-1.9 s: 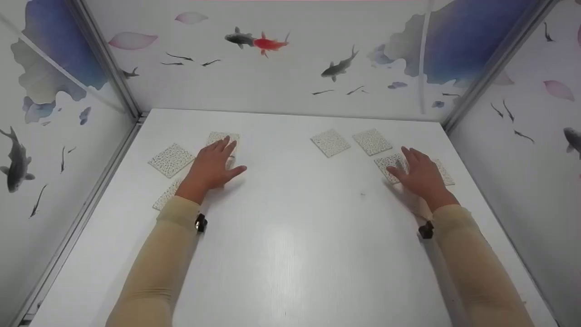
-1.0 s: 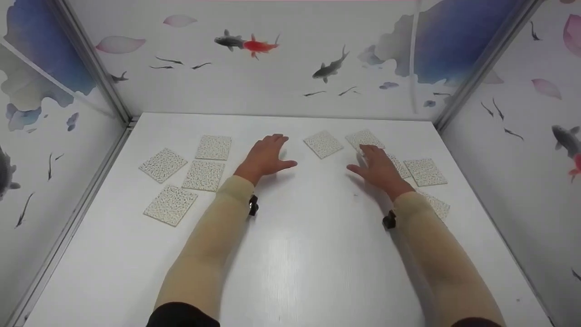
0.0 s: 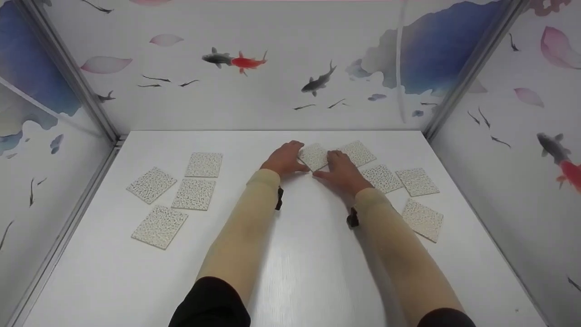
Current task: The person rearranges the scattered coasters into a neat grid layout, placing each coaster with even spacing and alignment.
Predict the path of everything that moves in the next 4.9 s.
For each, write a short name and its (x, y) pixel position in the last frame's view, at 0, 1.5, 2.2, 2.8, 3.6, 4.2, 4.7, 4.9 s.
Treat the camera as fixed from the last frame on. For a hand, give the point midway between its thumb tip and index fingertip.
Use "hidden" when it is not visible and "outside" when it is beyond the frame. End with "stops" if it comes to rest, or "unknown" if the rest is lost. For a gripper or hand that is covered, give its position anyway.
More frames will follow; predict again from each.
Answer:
speckled cream square coaster: (314, 157) (311, 158) (300, 160) (286, 169) (268, 173) (262, 172) stops
left hand: (310, 159) (309, 166) (299, 168) (284, 178) (267, 182) (263, 181) stops
right hand: (325, 164) (319, 170) (310, 170) (297, 179) (280, 177) (274, 175) stops

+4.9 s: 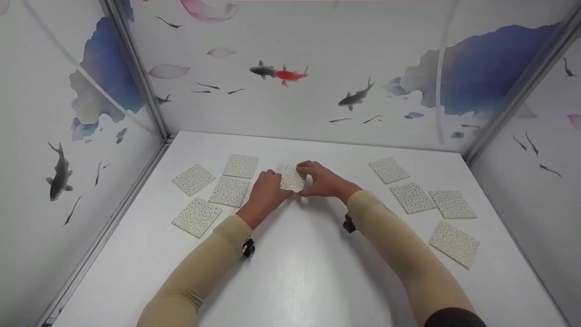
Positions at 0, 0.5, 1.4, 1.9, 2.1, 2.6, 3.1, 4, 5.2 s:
left hand: (291, 187) (292, 190) (289, 192) (289, 192) (289, 191) (290, 192) (302, 192) (354, 206) (435, 232)
right hand: (301, 182) (301, 187) (302, 190) (302, 189) (302, 189) (303, 189) (316, 193) (383, 201) (460, 236)

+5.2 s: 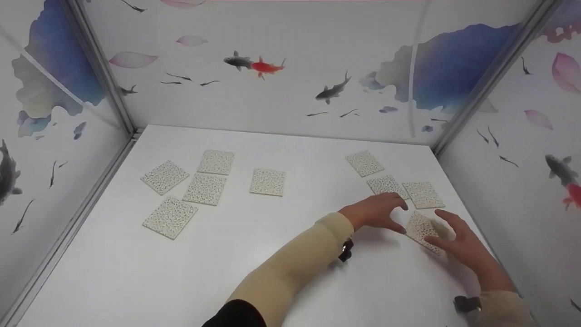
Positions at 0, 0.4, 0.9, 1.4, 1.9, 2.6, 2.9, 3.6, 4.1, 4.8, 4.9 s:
speckled cream square coaster: (428, 232) (428, 232) (429, 234) (428, 234) (427, 233) (411, 226) (396, 220) (368, 209) (350, 200) (325, 190) (322, 188)
left hand: (409, 222) (423, 228) (422, 233) (420, 233) (418, 235) (403, 226) (389, 219) (362, 209) (345, 200) (322, 191) (319, 190)
right hand: (431, 225) (437, 231) (435, 239) (435, 240) (433, 239) (418, 231) (405, 224) (378, 213) (360, 203) (336, 192) (332, 191)

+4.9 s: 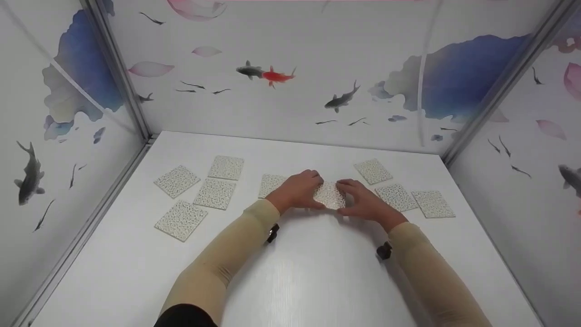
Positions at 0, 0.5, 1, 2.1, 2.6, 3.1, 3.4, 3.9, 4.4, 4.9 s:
speckled cream square coaster: (330, 195) (317, 191) (311, 189) stops
left hand: (326, 197) (314, 194) (307, 191) stops
right hand: (340, 198) (328, 194) (322, 192) stops

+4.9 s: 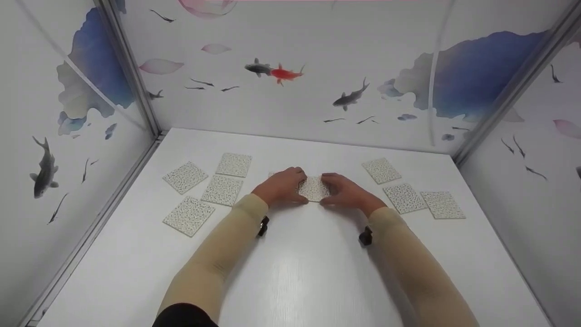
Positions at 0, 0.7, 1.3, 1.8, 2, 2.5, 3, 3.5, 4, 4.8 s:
left hand: (311, 191) (309, 192) (316, 196) (346, 197) (356, 195) (383, 198) (401, 200) (402, 203) (403, 203) (400, 209)
right hand: (325, 190) (333, 192) (347, 201) (380, 203) (391, 203) (410, 205) (416, 207) (413, 212) (414, 212) (409, 208)

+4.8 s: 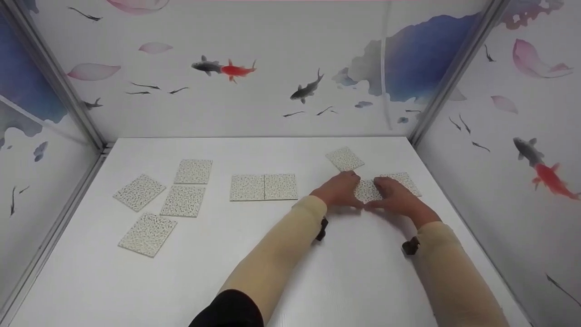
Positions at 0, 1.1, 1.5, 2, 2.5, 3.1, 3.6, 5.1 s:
speckled cream square coaster: (367, 191) (348, 191) (334, 189) (321, 186) (315, 184) (312, 183) (311, 186) (309, 189)
left hand: (365, 195) (345, 195) (331, 194) (321, 187) (313, 184) (311, 183) (310, 186) (309, 188)
right hand: (374, 193) (356, 192) (342, 191) (331, 187) (324, 184) (321, 183) (321, 187) (320, 189)

